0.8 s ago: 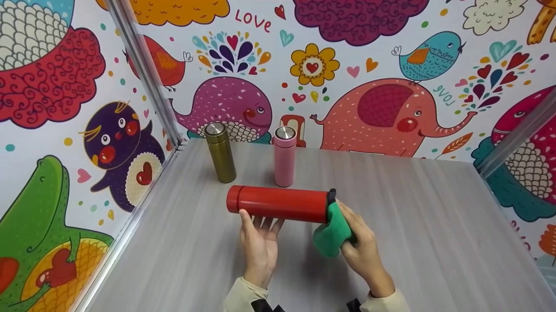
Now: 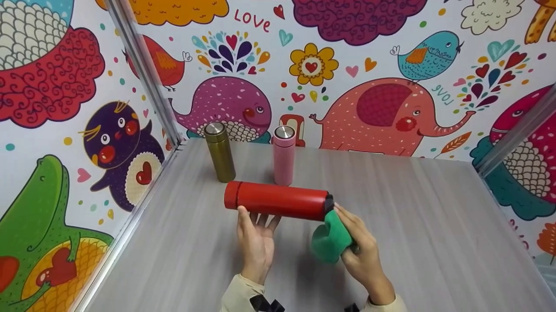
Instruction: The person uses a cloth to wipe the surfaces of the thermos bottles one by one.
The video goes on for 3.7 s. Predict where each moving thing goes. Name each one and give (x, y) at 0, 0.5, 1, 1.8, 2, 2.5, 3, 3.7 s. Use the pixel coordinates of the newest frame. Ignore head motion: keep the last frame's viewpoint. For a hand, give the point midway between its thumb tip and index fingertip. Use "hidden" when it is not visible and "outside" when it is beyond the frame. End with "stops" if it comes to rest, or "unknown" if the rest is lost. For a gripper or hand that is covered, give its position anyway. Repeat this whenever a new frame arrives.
red thermos bottle: (277, 200) (284, 174) (325, 139) (342, 158) stops
green cleaning cloth: (331, 235) (344, 240) (356, 248) (368, 254) (369, 255) (372, 255) (366, 254) (346, 227)
left hand: (245, 205) (249, 174) (306, 132) (339, 147) (340, 149) (337, 158) (291, 218) (283, 243)
right hand: (338, 227) (352, 235) (365, 243) (375, 250) (376, 251) (379, 252) (374, 249) (352, 223)

